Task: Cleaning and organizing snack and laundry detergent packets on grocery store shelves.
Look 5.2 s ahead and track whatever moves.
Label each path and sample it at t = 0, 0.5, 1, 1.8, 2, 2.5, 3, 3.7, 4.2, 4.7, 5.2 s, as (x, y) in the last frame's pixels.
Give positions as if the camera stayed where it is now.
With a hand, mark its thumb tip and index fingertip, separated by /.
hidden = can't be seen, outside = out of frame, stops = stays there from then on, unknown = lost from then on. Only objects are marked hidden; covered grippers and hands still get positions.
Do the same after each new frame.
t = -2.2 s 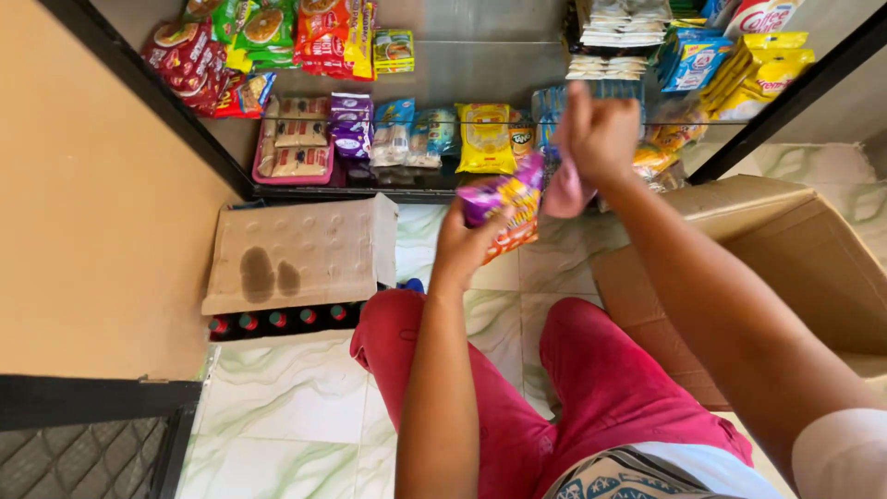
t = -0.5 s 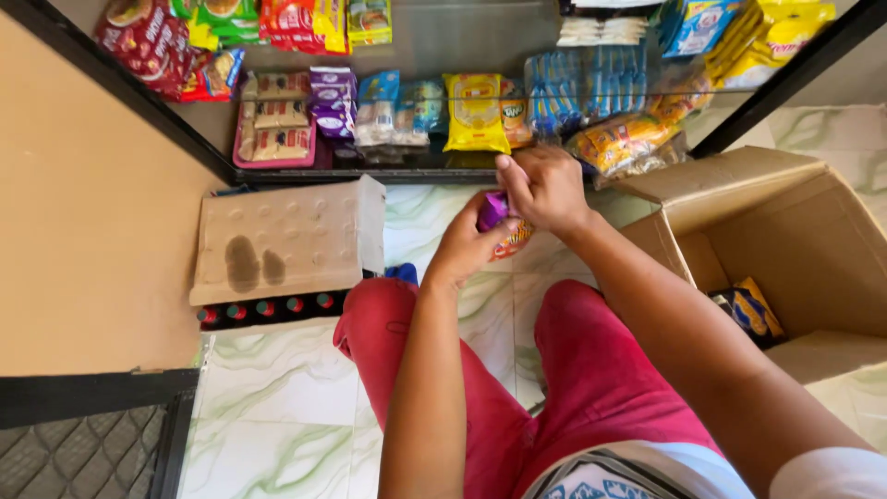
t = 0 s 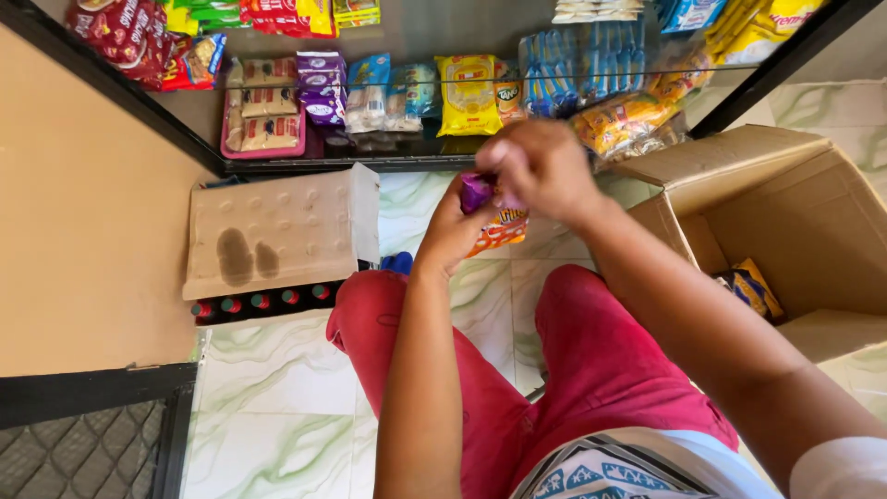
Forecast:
pink cloth: (502, 166) (524, 137) (542, 118) (515, 194) (490, 196) outside outside outside (814, 261) (701, 310) (751, 283)
purple and orange cheese rings bag: (495, 216) (497, 208) (487, 193) (452, 177) (435, 185) outside outside outside hidden hidden hidden
navy and yellow Piattos chip bag: (748, 291) (748, 291) (748, 291) (748, 291) (748, 291) (748, 291) (748, 291) (748, 291) (748, 291) (727, 315) (736, 255)
left hand: (502, 199)/(493, 169) (504, 193)/(495, 170) (488, 182)/(480, 157) (420, 153)/(417, 164) (403, 162)/(421, 168) outside outside outside (726, 244)/(727, 231) (697, 278)/(688, 271) (732, 301)/(754, 224)
right hand: (503, 137)/(503, 146) (530, 109)/(523, 133) (548, 83)/(542, 114) (488, 214)/(483, 154) (475, 229)/(455, 181) outside outside outside (780, 237)/(797, 230) (675, 317)/(722, 295) (740, 262)/(739, 257)

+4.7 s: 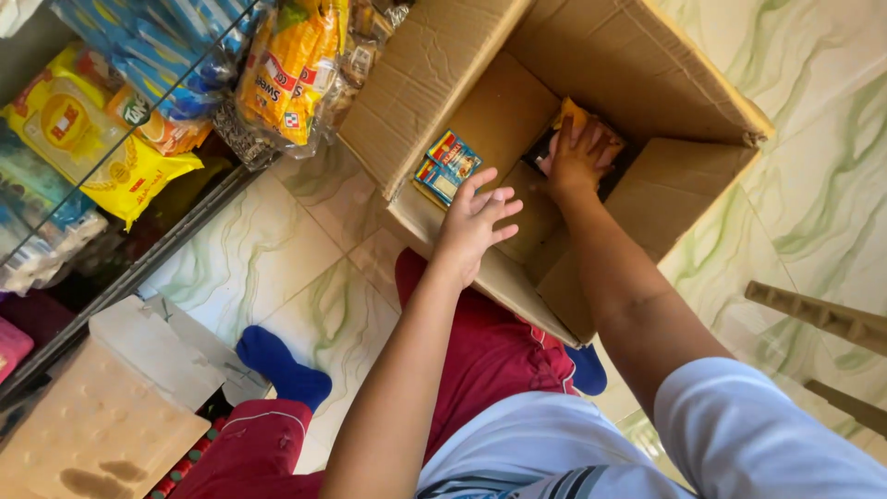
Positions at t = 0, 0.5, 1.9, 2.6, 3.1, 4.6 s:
pink cloth: (554, 150) (551, 173) outside (51, 461) outside outside
navy and yellow Piattos chip bag: (582, 139) (505, 176) (209, 453) (106, 445) (134, 412) outside
left hand: (499, 195)/(492, 174) (523, 258)/(477, 165) outside/(147, 484) outside outside/(84, 462) outside
right hand: (535, 175)/(565, 118) (523, 157)/(524, 139) outside (29, 480)/(40, 454) outside/(41, 495) outside

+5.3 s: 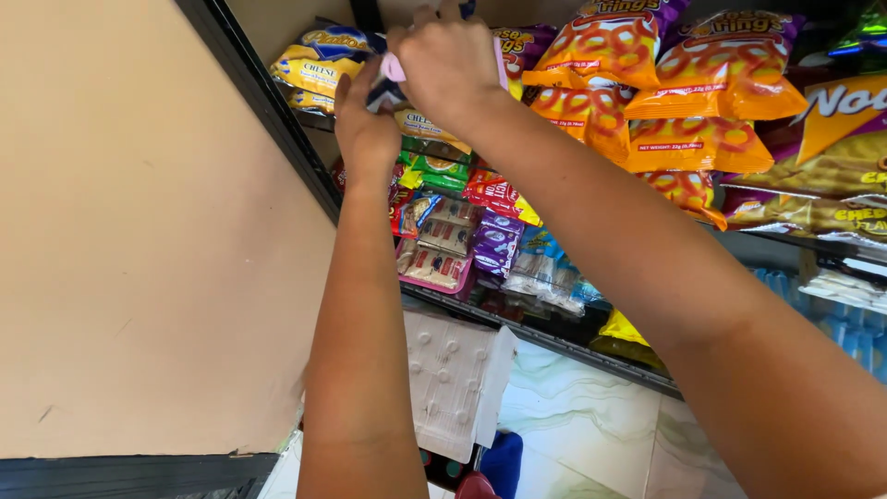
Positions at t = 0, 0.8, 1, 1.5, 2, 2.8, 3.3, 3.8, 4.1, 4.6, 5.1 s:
pink cloth: (395, 67) (668, 294) outside outside outside outside outside outside outside (709, 409) (731, 397)
navy and yellow Piattos chip bag: (392, 86) (423, 63) (423, 63) hidden hidden hidden hidden hidden hidden hidden hidden
navy and yellow Piattos chip bag: outside outside outside outside outside outside outside outside outside (656, 410) (653, 404)
left hand: (382, 109)/(367, 54) (523, 245)/(522, 190) (751, 403)/(764, 352) outside outside outside outside outside outside (669, 407)/(664, 393) (651, 400)/(658, 405)
right hand: (409, 67)/(408, 46) (654, 309)/(656, 248) outside outside outside outside outside outside outside (715, 427)/(701, 398) (721, 424)/(729, 400)

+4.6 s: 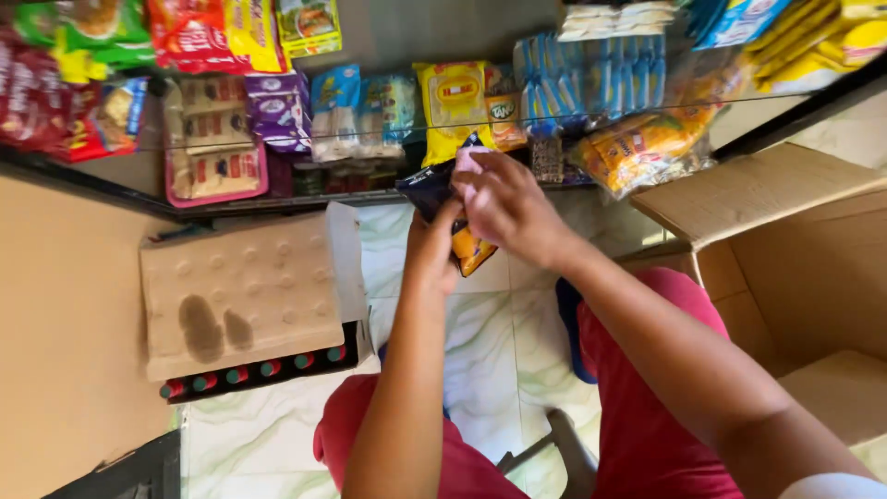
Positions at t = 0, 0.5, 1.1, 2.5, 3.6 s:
pink cloth: (471, 177) (488, 154) (550, 199) (533, 172) (431, 255)
navy and yellow Piattos chip bag: (452, 205) (458, 200) (472, 216) (520, 268) (432, 206)
left hand: (458, 196)/(459, 185) (451, 198)/(465, 199) (441, 206)/(433, 186) (527, 282)/(509, 222) (398, 212)/(426, 201)
right hand: (478, 191)/(465, 171) (489, 185)/(489, 157) (558, 143)/(552, 137) (564, 123)/(534, 152) (437, 292)/(424, 266)

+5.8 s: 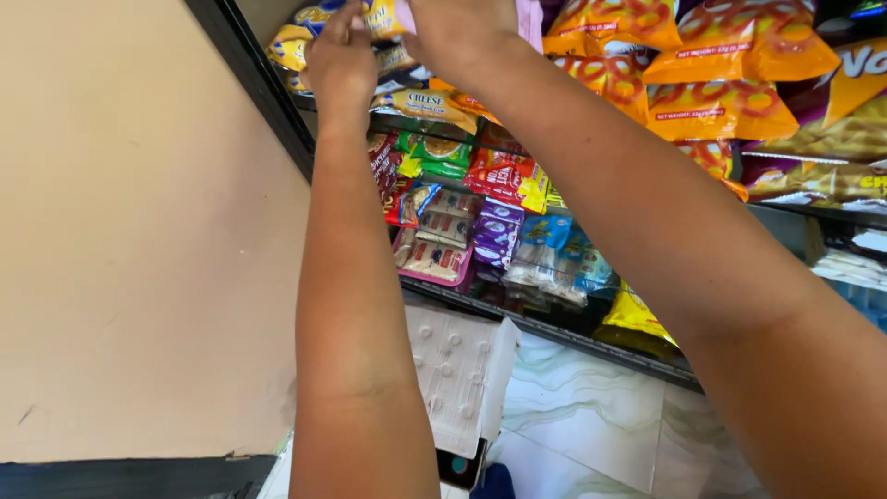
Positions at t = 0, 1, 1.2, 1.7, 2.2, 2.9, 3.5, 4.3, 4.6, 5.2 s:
pink cloth: (527, 22) (556, 163) (667, 231) outside outside outside outside outside outside (711, 402)
navy and yellow Piattos chip bag: (374, 17) (418, 44) (418, 44) (418, 44) hidden hidden hidden hidden hidden hidden
bunch of blue Alaska sachets: hidden hidden hidden outside outside outside outside outside outside (689, 473)
left hand: (360, 24)/(355, 7) (497, 167)/(467, 113) (588, 228)/(567, 171) outside outside outside outside outside (831, 488)/(811, 454) (703, 433)/(693, 395)
right hand: (407, 43)/(419, 10) (539, 183)/(553, 128) (648, 250)/(669, 191) outside outside outside outside outside outside (692, 390)/(705, 382)

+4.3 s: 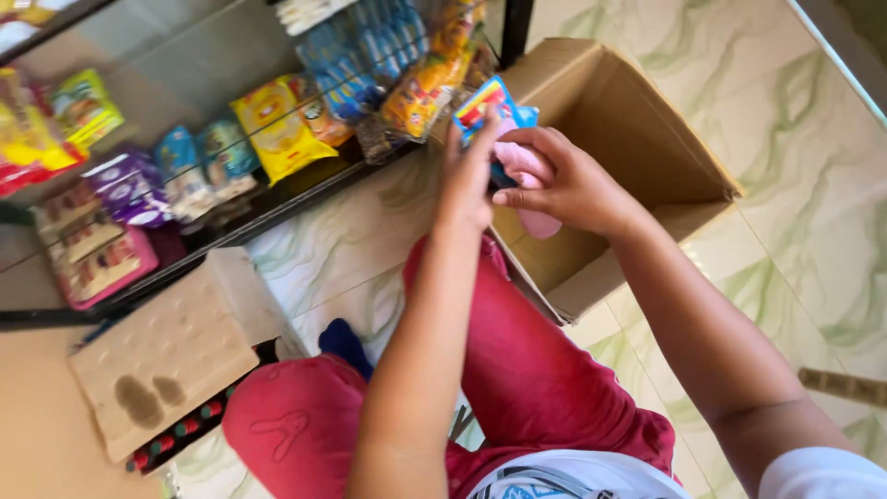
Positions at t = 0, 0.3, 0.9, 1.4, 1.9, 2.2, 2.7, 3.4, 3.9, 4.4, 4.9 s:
pink cloth: (529, 180) (326, 149) (225, 180) (187, 198) (265, 172) (262, 156) (280, 156) (451, 27) outside (485, 98) (366, 79)
bunch of blue Alaska sachets: (491, 118) (279, 196) (223, 243) (215, 209) (237, 222) (234, 217) (242, 201) (379, 114) (418, 65) (411, 78) (341, 129)
single blue Alaska sachet: hidden hidden hidden hidden (223, 161) (217, 153) (232, 133) (425, 23) (414, 3) (427, 11) hidden
left hand: (493, 119)/(469, 109) (242, 173)/(252, 158) (201, 212)/(205, 189) (210, 188)/(213, 180) (230, 187)/(251, 183) (205, 181)/(228, 176) (232, 157)/(236, 158) (373, 83)/(369, 72) (412, 34)/(412, 27) (403, 51)/(404, 49) (344, 120)/(335, 101)
right hand: (502, 194)/(509, 139) (292, 128)/(292, 104) (197, 187)/(219, 169) (175, 190)/(170, 143) (226, 171)/(240, 137) (231, 139)/(229, 113) (253, 140)/(264, 115) (433, 14)/outside outside (453, 59)/(436, 34) (353, 66)/(329, 14)

